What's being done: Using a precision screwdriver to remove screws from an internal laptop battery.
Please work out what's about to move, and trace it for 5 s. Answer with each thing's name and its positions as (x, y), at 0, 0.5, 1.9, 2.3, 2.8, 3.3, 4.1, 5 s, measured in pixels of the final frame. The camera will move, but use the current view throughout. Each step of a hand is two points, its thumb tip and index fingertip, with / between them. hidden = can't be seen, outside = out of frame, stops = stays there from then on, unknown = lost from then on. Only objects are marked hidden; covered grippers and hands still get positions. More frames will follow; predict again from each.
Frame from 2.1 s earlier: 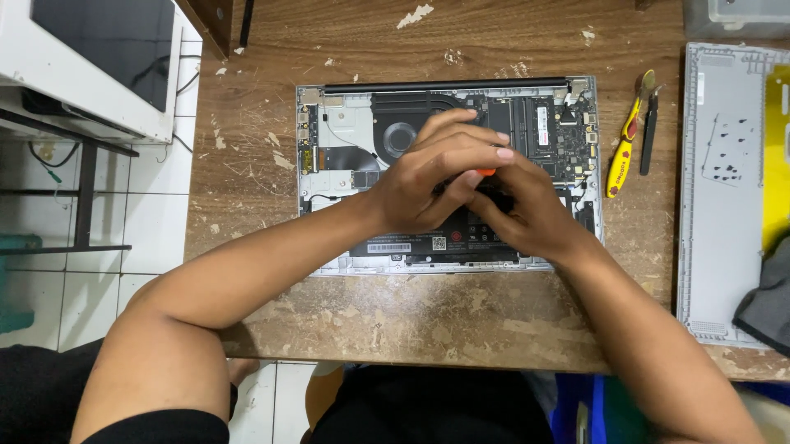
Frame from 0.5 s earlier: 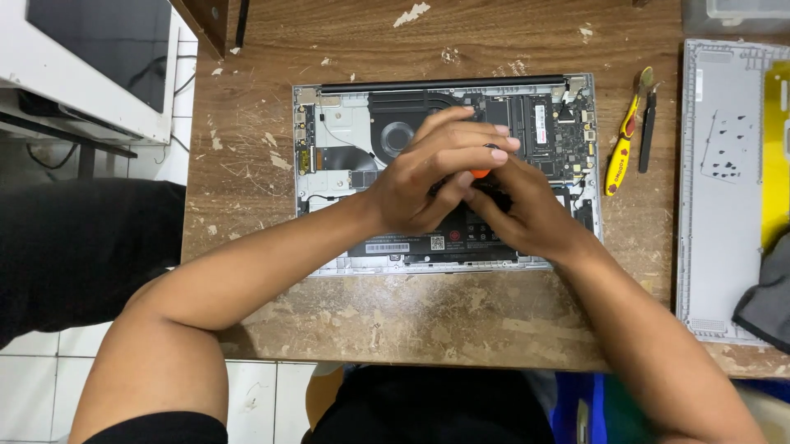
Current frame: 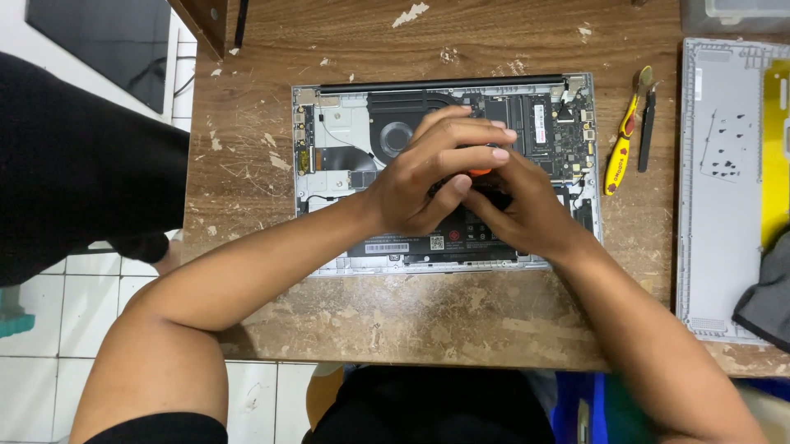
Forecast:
orange and black precision screwdriver: (480, 171) (482, 170) (480, 165) (480, 159) (480, 161) (462, 147) (456, 129) (470, 135)
left hand: (466, 182)/(508, 153) (468, 184)/(511, 150) (469, 183)/(505, 144) (467, 177)/(501, 137) (471, 176)/(504, 137) (473, 150)/(472, 109) (453, 129)/(444, 78) (475, 136)/(483, 78)
right hand: (465, 190)/(462, 164) (470, 186)/(466, 161) (474, 183)/(459, 169) (475, 179)/(457, 161) (473, 184)/(455, 165) (469, 192)/(465, 147) (475, 190)/(473, 160) (476, 196)/(477, 197)

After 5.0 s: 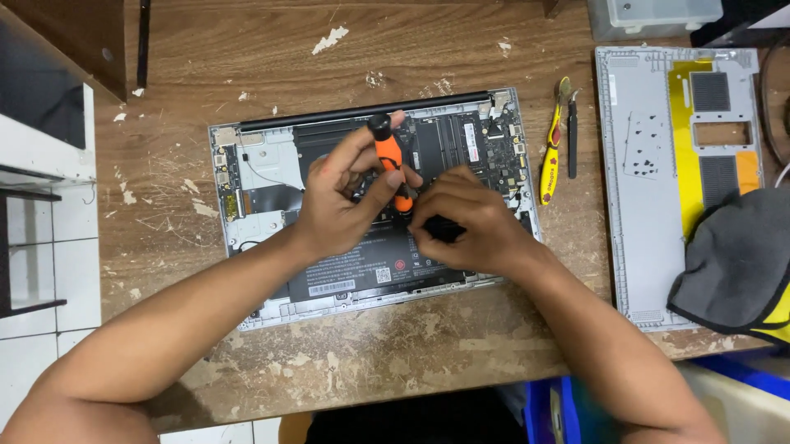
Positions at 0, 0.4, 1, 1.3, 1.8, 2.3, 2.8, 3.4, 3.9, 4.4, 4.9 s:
orange and black precision screwdriver: (394, 174) (409, 171) (416, 185) (469, 191) (592, 176) (642, 142) (633, 153) (646, 160) (654, 161) (665, 232) (579, 226)
tiny black screw: hidden hidden hidden hidden (582, 243) (669, 165) hidden hidden hidden hidden hidden
left hand: (399, 175)/(398, 115) (429, 203)/(408, 206) (416, 214)/(405, 218) (464, 229)/(452, 229) (593, 214)/(567, 218) (649, 175)/(616, 178) (633, 182)/(612, 182) (641, 188)/(618, 182) (644, 193)/(617, 187) (589, 298)/(590, 249) (505, 292)/(529, 244)
right hand: (413, 228)/(413, 231) (414, 232)/(417, 236) (422, 249)/(429, 250) (461, 271)/(470, 271) (580, 249)/(594, 249) (681, 172)/(669, 160) (656, 157)/(652, 151) (638, 165)/(637, 154) (674, 155)/(678, 150) (674, 229)/(646, 228) (585, 213)/(565, 218)

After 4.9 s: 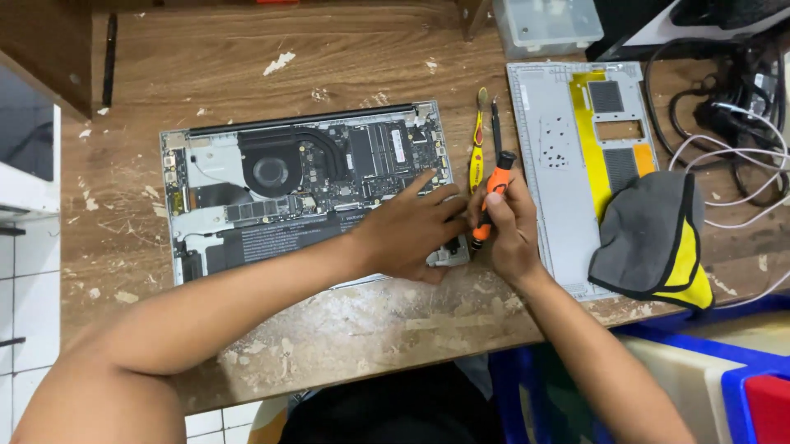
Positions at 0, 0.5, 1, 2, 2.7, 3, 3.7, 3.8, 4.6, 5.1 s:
orange and black precision screwdriver: (491, 201) (427, 191) (395, 180) (418, 170) (401, 182) (392, 190) (372, 203) (371, 207) (362, 213) (349, 223)
opened laptop with exposed battery and motherboard: (310, 201) (277, 196) (256, 188) (251, 184) stops
left hand: (444, 272)/(463, 228) (410, 263)/(422, 221) (387, 255)/(392, 213) (342, 225)/(340, 185) (316, 201)/(333, 175) (308, 201)/(328, 182) (281, 179)/(316, 178) (277, 174)/(311, 174) (324, 210)/(326, 209) (330, 217)/(328, 215)
right hand: (492, 189)/(481, 196) (422, 189)/(423, 182) (388, 181)/(391, 164) (400, 180)/(429, 160) (386, 193)/(405, 172) (380, 200)/(395, 175) (358, 222)/(374, 179) (357, 225)/(373, 180) (349, 230)/(363, 189) (338, 240)/(351, 209)

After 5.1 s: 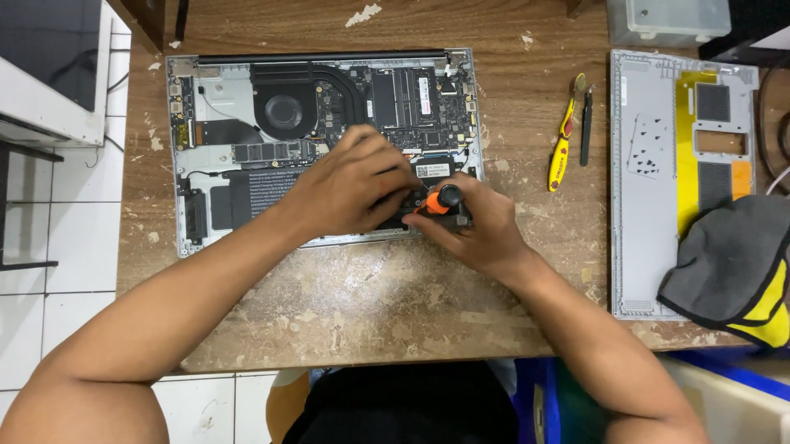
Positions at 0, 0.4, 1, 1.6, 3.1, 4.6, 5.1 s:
orange and black precision screwdriver: (430, 205) (472, 188) (521, 141) (498, 145) (464, 185) (471, 181) (459, 180)
left hand: (406, 195)/(404, 192) (413, 196)/(408, 194) (427, 214)/(422, 201) (424, 217)/(418, 208) (410, 218)/(423, 202) (407, 221)/(418, 207) (408, 223)/(414, 211)
right hand: (415, 220)/(436, 190) (446, 205)/(469, 162) (499, 152)/(581, 94) (482, 156)/(540, 108) (446, 207)/(500, 153) (448, 188)/(495, 134) (441, 191)/(484, 132)

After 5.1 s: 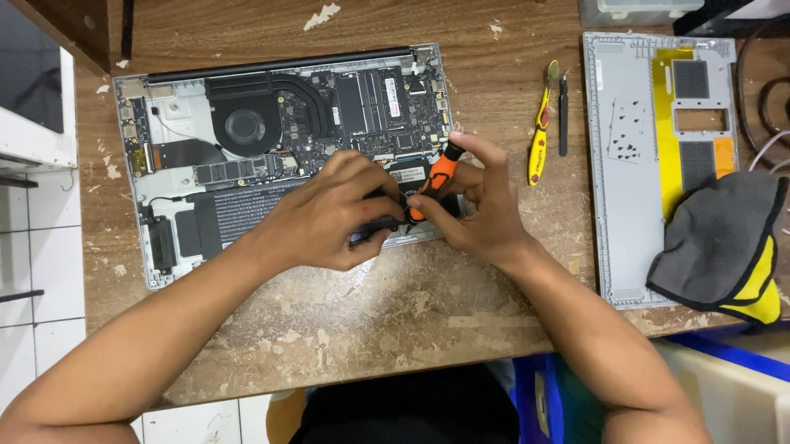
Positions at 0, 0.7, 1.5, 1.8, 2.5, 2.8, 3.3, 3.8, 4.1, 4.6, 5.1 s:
orange and black precision screwdriver: (432, 186) (444, 182) (435, 191) (428, 195) (235, 236) (107, 273) (43, 309) (187, 246) (353, 199) (434, 189) (426, 197)
left hand: (385, 233)/(390, 221) (405, 256)/(392, 238) (397, 244)/(391, 240) (394, 243)/(385, 237) (224, 266)/(213, 264) (75, 325)/(92, 343) (18, 346)/(53, 360) (176, 271)/(177, 263) (305, 247)/(312, 229) (396, 223)/(399, 198) (406, 251)/(397, 200)
right hand: (416, 198)/(453, 135) (427, 193)/(472, 130) (418, 210)/(460, 140) (409, 213)/(450, 142) (231, 254)/(226, 173) (117, 289)/(79, 216) (60, 318)/outside (187, 270)/(169, 182) (345, 214)/(369, 139) (416, 200)/(468, 140) (408, 210)/(449, 154)

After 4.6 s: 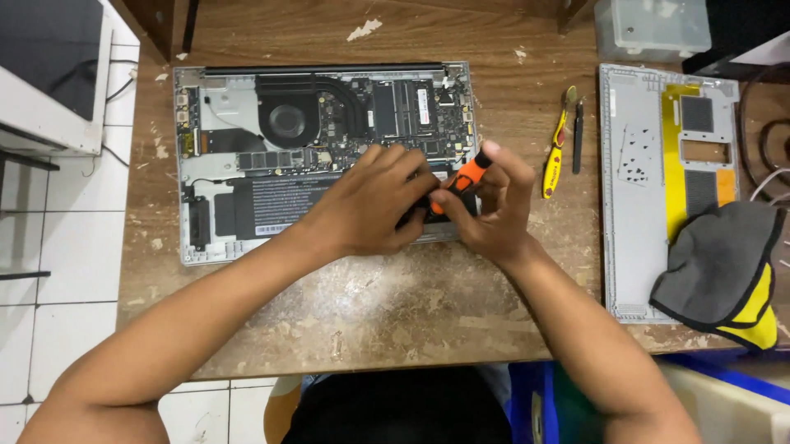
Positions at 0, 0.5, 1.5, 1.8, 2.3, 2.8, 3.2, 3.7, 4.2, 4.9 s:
orange and black precision screwdriver: (459, 186) (452, 193) (440, 187) (442, 189) (432, 196) (438, 196) (434, 192) (434, 189) (441, 185) (435, 190)
left hand: (420, 217)/(425, 193) (427, 244)/(422, 196) (421, 227)/(421, 183) stops
right hand: (441, 197)/(495, 143) (433, 205)/(477, 155) (424, 200)/(461, 165) (423, 199)/(462, 162) (421, 212)/(449, 184) (426, 212)/(457, 183) (426, 211)/(441, 172) (428, 208)/(447, 165) (435, 203)/(463, 157) (431, 207)/(443, 171)

